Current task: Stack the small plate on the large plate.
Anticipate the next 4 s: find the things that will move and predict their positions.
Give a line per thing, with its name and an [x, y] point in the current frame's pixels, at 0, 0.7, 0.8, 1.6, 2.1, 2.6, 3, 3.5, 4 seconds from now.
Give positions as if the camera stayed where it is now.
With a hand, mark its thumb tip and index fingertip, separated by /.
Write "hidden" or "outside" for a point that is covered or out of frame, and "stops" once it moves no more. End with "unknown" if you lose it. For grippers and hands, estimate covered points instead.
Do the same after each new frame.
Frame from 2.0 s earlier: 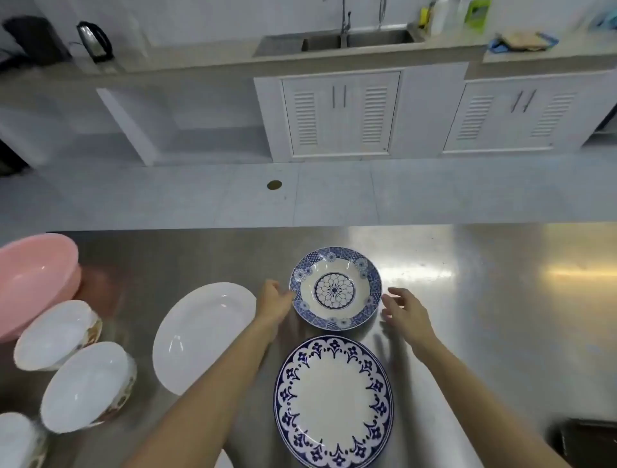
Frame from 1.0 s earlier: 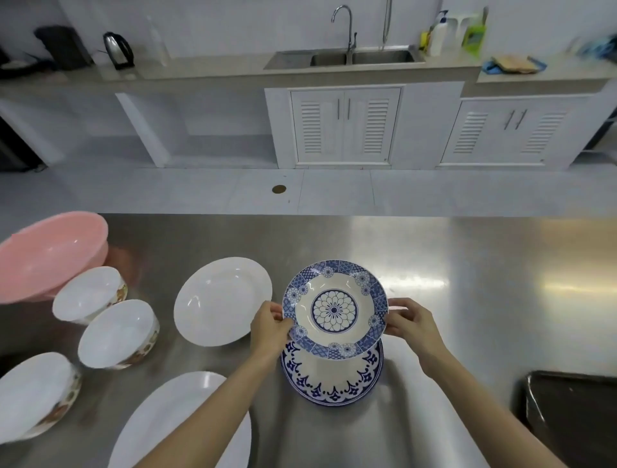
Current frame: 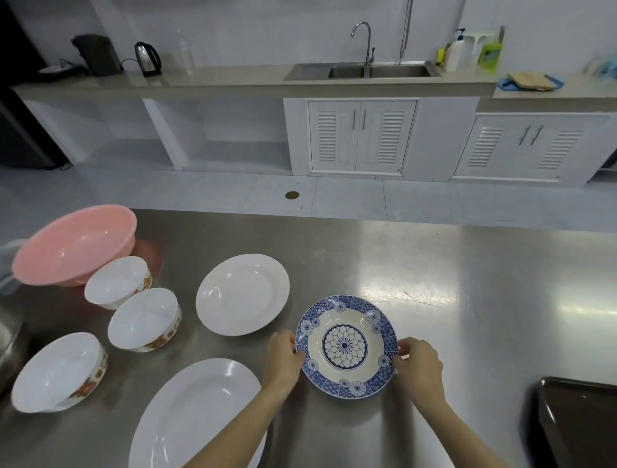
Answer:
small white plate: [243, 294] [243, 294] [243, 293] [240, 290] [197, 379] [185, 429] [184, 440] [191, 431] [191, 431]
left hand: [299, 352]/[296, 349] [209, 328]/[198, 325] [208, 324]/[200, 326] [203, 312]/[204, 305] [144, 404]/[154, 378] [133, 444]/[141, 425] [134, 450]/[140, 439] [212, 373]/[214, 366] [303, 341]/[298, 333]
right hand: [399, 357]/[395, 349] [269, 307]/[283, 291] [268, 305]/[285, 292] [279, 304]/[286, 292] [248, 404]/[256, 397] [244, 459]/[253, 456] outside/[257, 467] [320, 377]/[322, 383] [393, 344]/[400, 344]

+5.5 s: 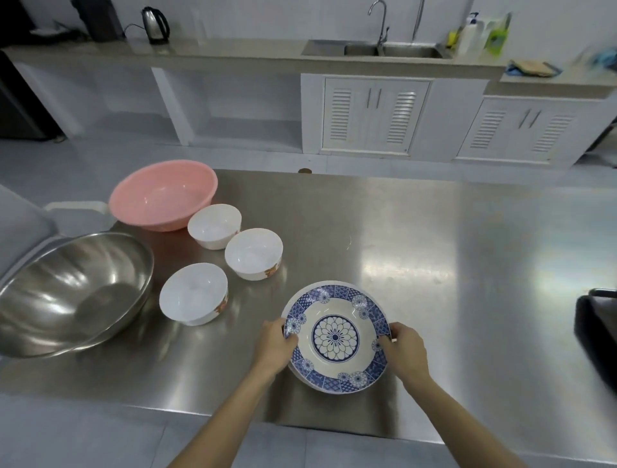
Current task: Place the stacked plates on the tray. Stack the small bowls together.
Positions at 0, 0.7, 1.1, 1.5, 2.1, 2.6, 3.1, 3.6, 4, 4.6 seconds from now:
blue floral-rimmed plate: [335, 338] [332, 334] [332, 335] [395, 334] outside outside outside outside outside hidden
small white plate: [301, 292] [301, 292] [329, 389] [389, 388] outside outside outside outside outside hidden
left hand: [293, 335]/[295, 329] [293, 325]/[281, 316] [295, 338]/[289, 321] [357, 330]/[352, 310] outside outside outside outside outside [379, 305]/[374, 305]
right hand: [385, 338]/[382, 341] [377, 337]/[384, 326] [366, 342]/[380, 334] [433, 347]/[443, 341] outside outside outside outside outside [415, 297]/[414, 287]

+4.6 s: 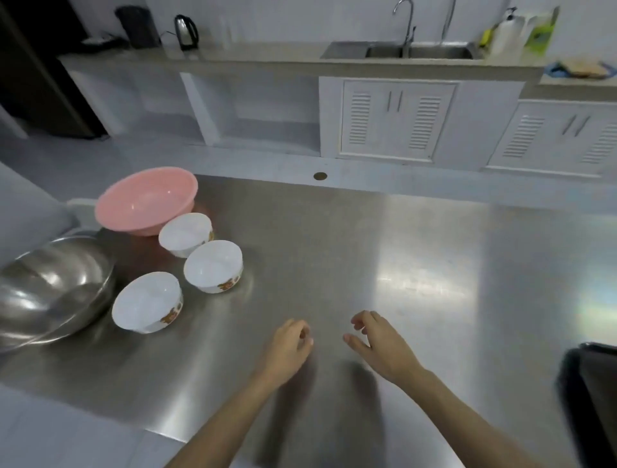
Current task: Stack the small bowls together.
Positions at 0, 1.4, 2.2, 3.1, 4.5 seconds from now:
small white bowl: [186, 234] [177, 229] [181, 214] [186, 251] [142, 257]
left hand: [309, 335]/[307, 334] [157, 240]/[150, 236] [165, 230]/[163, 218] [170, 262]/[181, 252] [124, 329]/[112, 320]
right hand: [346, 331]/[352, 320] [209, 227]/[218, 223] [211, 217]/[207, 209] [227, 262]/[227, 255] [157, 306]/[164, 299]

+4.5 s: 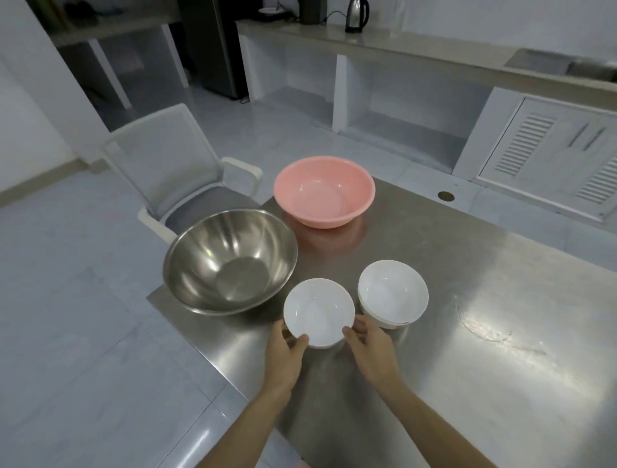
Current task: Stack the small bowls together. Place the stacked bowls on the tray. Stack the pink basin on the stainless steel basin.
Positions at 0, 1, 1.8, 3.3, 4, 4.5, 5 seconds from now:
small white bowl: [319, 312] [399, 281] [396, 284] hidden hidden hidden hidden
left hand: [307, 338]/[292, 319] [368, 287]/[363, 290] [366, 273]/[371, 276] outside outside [384, 378]/[385, 386] [266, 271]/[265, 280]
right hand: [345, 327]/[348, 320] [425, 304]/[430, 300] [424, 298]/[424, 290] unknown

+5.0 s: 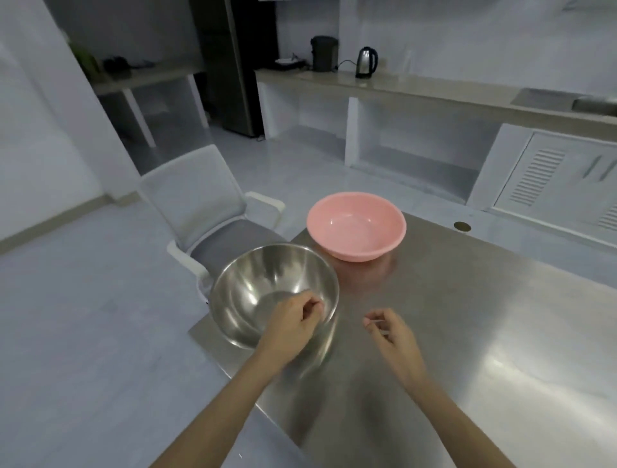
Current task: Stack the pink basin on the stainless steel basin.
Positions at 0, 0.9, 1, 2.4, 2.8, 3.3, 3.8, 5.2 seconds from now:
pink plastic basin: [356, 226] [351, 219] [351, 220] [262, 286] [265, 296] [269, 299] [367, 340] outside
left hand: [321, 305]/[320, 314] [314, 213]/[304, 210] [315, 217]/[307, 213] [206, 285]/[212, 262] [211, 293]/[218, 272] [217, 281]/[219, 281] [313, 293]/[320, 294] outside
right hand: [365, 323]/[365, 321] [377, 235]/[384, 238] [376, 235]/[381, 236] [321, 307]/[322, 305] [321, 318]/[322, 316] [315, 316]/[323, 318] [436, 399]/[435, 404] outside

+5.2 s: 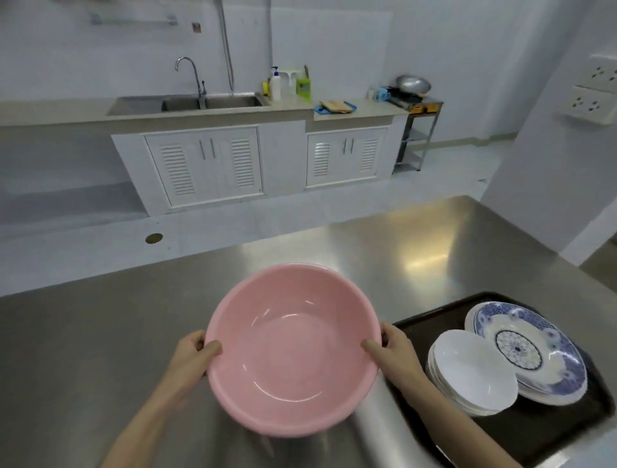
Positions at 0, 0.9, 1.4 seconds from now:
pink plastic basin: [293, 349] [377, 269] [392, 266]
left hand: [215, 352]/[219, 352] [326, 271]/[324, 270] [342, 269]/[338, 268]
right hand: [365, 345]/[369, 345] [421, 269]/[419, 268] [434, 266]/[434, 265]

